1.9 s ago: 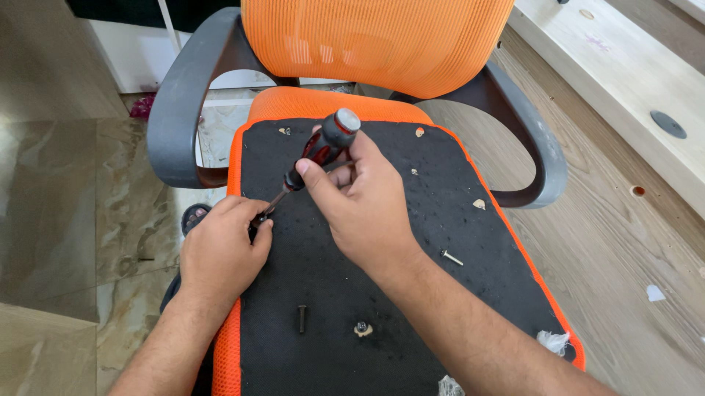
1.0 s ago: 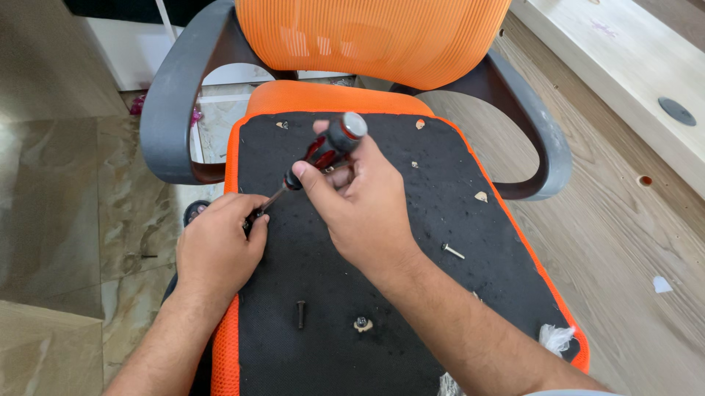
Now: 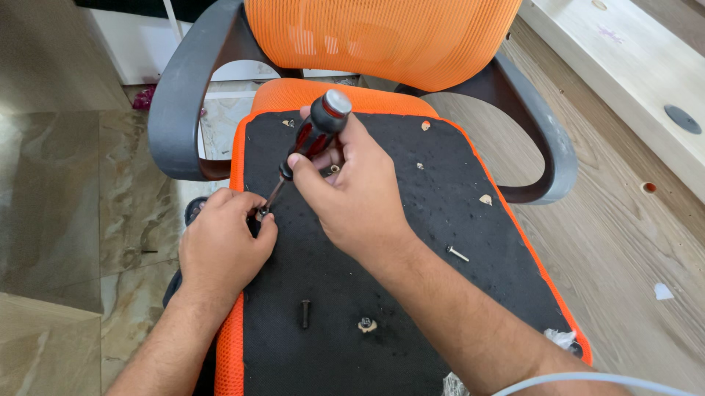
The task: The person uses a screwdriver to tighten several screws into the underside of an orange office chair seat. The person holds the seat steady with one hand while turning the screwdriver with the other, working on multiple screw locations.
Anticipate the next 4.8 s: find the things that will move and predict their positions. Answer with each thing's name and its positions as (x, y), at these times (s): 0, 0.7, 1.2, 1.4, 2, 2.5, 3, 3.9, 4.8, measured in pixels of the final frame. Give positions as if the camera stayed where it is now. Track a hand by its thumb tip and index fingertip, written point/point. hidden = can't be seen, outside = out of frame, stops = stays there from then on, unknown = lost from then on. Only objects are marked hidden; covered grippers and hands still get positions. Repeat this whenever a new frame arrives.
right hand: (297, 162)/(305, 122) (313, 153)/(326, 122) (306, 156)/(325, 118) (296, 163)/(314, 124) (298, 157)/(319, 123) (308, 162)/(318, 120) (283, 164)/(328, 126) (287, 166)/(303, 116) (295, 158)/(306, 111)

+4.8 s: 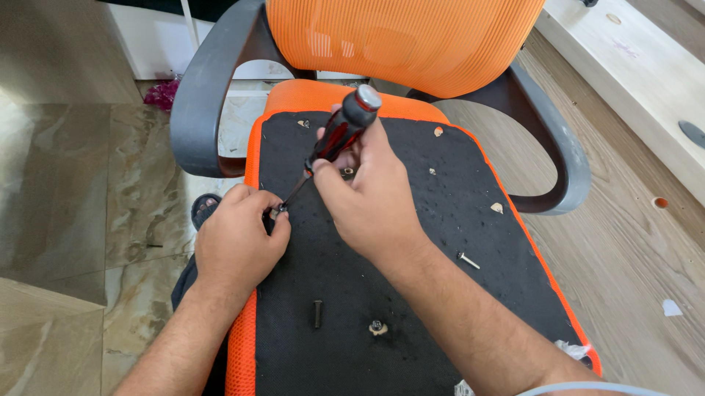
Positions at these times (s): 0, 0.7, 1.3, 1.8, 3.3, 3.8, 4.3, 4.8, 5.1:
red and black screwdriver: (331, 144) (318, 145) (327, 145) (322, 148) (330, 154) (324, 149) (330, 152) (339, 158) (334, 157)
right hand: (317, 157)/(329, 111) (312, 155)/(325, 129) (309, 156)/(324, 128) (307, 152)/(323, 125) (312, 160)/(336, 118) (311, 150)/(327, 125) (327, 161)/(351, 101) (334, 172)/(345, 131) (328, 173)/(337, 131)

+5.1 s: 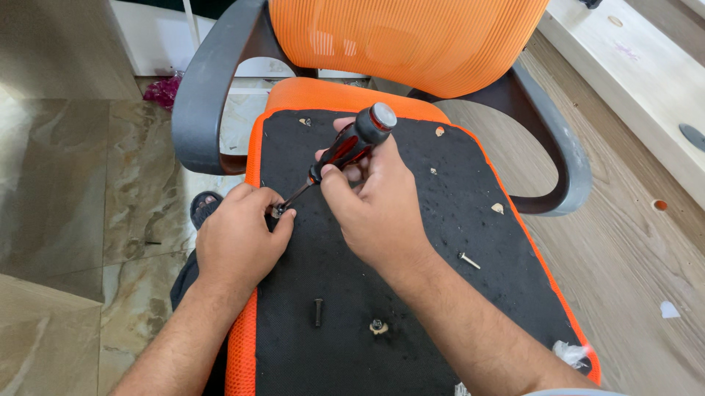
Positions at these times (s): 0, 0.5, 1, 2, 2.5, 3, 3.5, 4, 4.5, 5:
red and black screwdriver: (336, 155) (329, 152) (332, 151) (336, 155) (337, 154) (342, 154) (333, 147) (330, 140) (323, 134) (332, 140)
right hand: (330, 171)/(340, 129) (317, 164)/(334, 117) (320, 167)/(337, 125) (326, 166)/(349, 121) (326, 159)/(346, 128) (336, 161)/(353, 130) (323, 154)/(338, 115) (319, 149)/(343, 96) (317, 148)/(335, 97) (320, 143)/(340, 94)

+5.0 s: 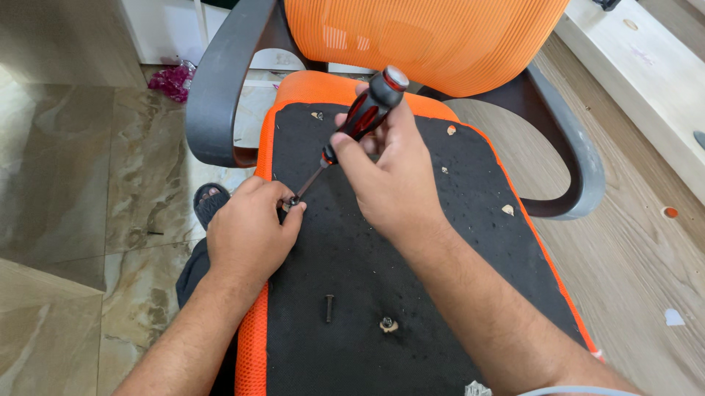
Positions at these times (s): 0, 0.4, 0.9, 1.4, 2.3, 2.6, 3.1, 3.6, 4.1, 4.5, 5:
red and black screwdriver: (348, 132) (339, 132) (340, 131) (341, 137) (331, 137) (335, 138) (343, 138) (351, 148) (374, 152) (453, 192) (440, 236)
dark metal screw: (293, 201) (294, 201) (294, 201) (294, 199) (292, 202) (293, 203) (293, 204) (297, 203) (299, 201) (322, 231) (332, 256)
left hand: (300, 207)/(286, 202) (293, 209)/(288, 202) (298, 208)/(289, 202) (296, 207)/(287, 200) (298, 207)/(287, 203) (301, 209)/(288, 203) (293, 213)/(288, 203) (293, 210)/(289, 203) (298, 208)/(290, 205) (317, 238)/(314, 229) (324, 261)/(323, 254)
right hand: (336, 135)/(358, 85) (331, 144)/(347, 84) (330, 145)/(351, 91) (329, 147)/(347, 92) (318, 155)/(335, 129) (317, 151)/(334, 124) (327, 155)/(347, 117) (333, 152)/(355, 112) (357, 151)/(376, 112) (444, 186)/(462, 155) (449, 223)/(452, 206)

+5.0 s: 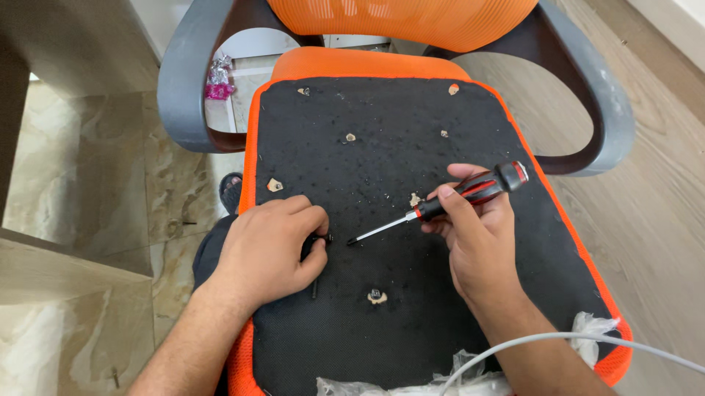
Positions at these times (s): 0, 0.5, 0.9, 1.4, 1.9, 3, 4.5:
red and black screwdriver: (443, 205) (443, 207) (450, 219) (473, 227) (450, 255) (415, 251) (414, 277)
dark metal screw: (325, 238) (342, 253) (344, 261) hidden hidden hidden hidden
left hand: (318, 244)/(316, 237) (338, 261)/(333, 255) (353, 285)/(347, 253) (347, 286)/(347, 277) (367, 310)/(362, 300) stops
right hand: (449, 190)/(455, 169) (460, 188)/(458, 180) (474, 193)/(468, 188) (493, 199)/(488, 190) (439, 247)/(449, 221) (378, 263)/(414, 221) (397, 227)/(398, 234)

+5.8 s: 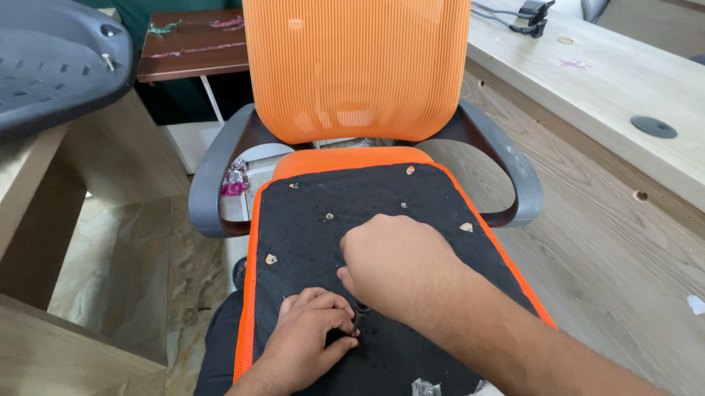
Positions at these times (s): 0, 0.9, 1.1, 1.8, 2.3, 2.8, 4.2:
red and black screwdriver: (361, 306) (367, 292) (368, 294) (367, 299) (368, 303) (387, 293) hidden
right hand: (344, 278)/(369, 273) (354, 276)/(376, 261) (365, 289)/(372, 265) (345, 272)/(392, 270) (370, 309)/(373, 283) (383, 280)/(419, 269) (366, 321)/(397, 302)

